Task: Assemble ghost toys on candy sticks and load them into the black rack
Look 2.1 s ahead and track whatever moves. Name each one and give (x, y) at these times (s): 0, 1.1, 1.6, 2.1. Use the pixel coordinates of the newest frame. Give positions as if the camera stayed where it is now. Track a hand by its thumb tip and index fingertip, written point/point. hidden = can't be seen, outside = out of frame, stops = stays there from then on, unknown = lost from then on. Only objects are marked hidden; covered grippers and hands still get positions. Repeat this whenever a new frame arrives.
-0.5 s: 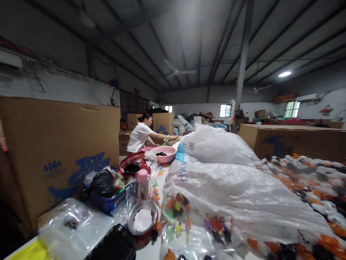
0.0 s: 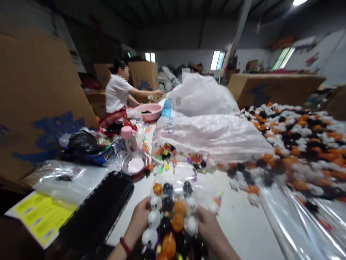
clear bag with rack of ghost toys: (173, 220) hidden hidden (176, 243)

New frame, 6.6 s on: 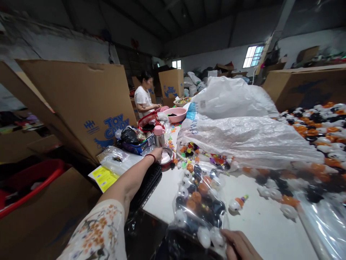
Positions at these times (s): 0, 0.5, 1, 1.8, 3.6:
clear bag with rack of ghost toys: hidden hidden (199, 209) (205, 205) outside
small pink paper label: hidden hidden (163, 155) (206, 225) hidden
left hand: (165, 156)/(163, 153) (163, 156)/(164, 150) (165, 153)/(163, 154) (200, 209)/(200, 211) outside

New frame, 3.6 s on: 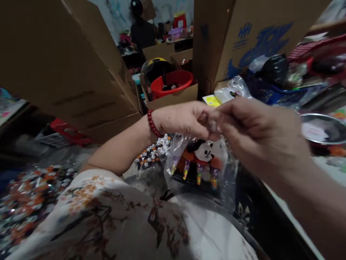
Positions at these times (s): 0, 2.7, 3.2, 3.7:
clear bag with rack of ghost toys: (200, 162) hidden (209, 138) hidden
right hand: (226, 119)/(219, 124) (226, 197)/(228, 206) (266, 210)/(260, 208) outside

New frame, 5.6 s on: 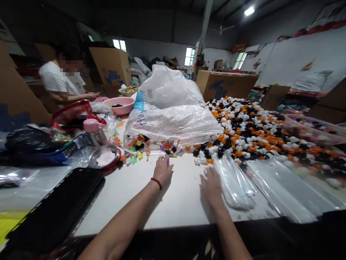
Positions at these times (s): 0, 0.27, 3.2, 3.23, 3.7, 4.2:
white woven sack with blue print: (173, 124) (173, 124) (184, 109) (185, 109) (178, 116) (178, 124)
left hand: (171, 166)/(169, 158) (168, 164)/(169, 159) (177, 103)/(175, 101) (178, 105)/(177, 102) (192, 118)/(194, 118) (162, 165)/(156, 153)
right hand: (204, 175)/(205, 169) (177, 163)/(174, 155) unknown

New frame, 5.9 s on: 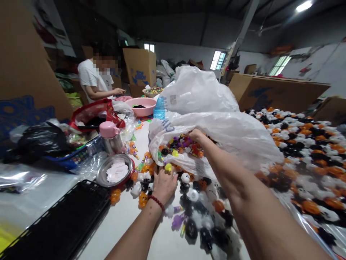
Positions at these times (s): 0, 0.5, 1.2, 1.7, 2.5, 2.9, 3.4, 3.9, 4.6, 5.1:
white woven sack with blue print: (210, 142) (212, 142) (219, 145) stops
bunch of loose ghost shells: (192, 202) (195, 207) (193, 202) (190, 211) (203, 218) stops
left hand: (176, 176)/(175, 169) (175, 173)/(175, 171) (164, 180)/(172, 174) (166, 199)/(168, 189) outside/(188, 251) outside outside outside (206, 246)/(201, 227) outside

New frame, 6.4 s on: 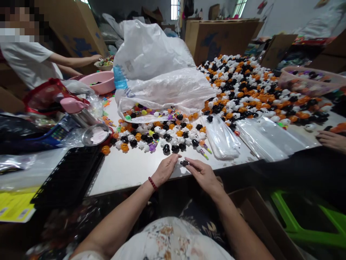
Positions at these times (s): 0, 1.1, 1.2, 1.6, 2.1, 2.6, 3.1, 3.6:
black ghost toy on candy stick: (185, 163) (192, 155) (203, 143) hidden hidden hidden hidden hidden
black ghost shell: (167, 149) (166, 149) (167, 149) (156, 160) (144, 164) (157, 166) (162, 168) (167, 168)
purple-topped candy stick: (153, 147) (153, 147) (153, 147) (153, 147) (152, 159) (163, 167) (167, 170) (173, 169)
left hand: (177, 157)/(182, 158) (172, 153)/(174, 156) (171, 151)/(170, 147) (157, 154)/(154, 154) (136, 154)/(144, 160) (151, 155)/(156, 162) (160, 155)/(159, 167) (162, 156)/(165, 167)
right hand: (187, 166)/(183, 159) (194, 156)/(191, 155) (205, 144)/(203, 143) (161, 149)/(156, 144) (155, 160)/(151, 155) (164, 168)/(160, 164) (166, 169)/(166, 167) (173, 166)/(174, 168)

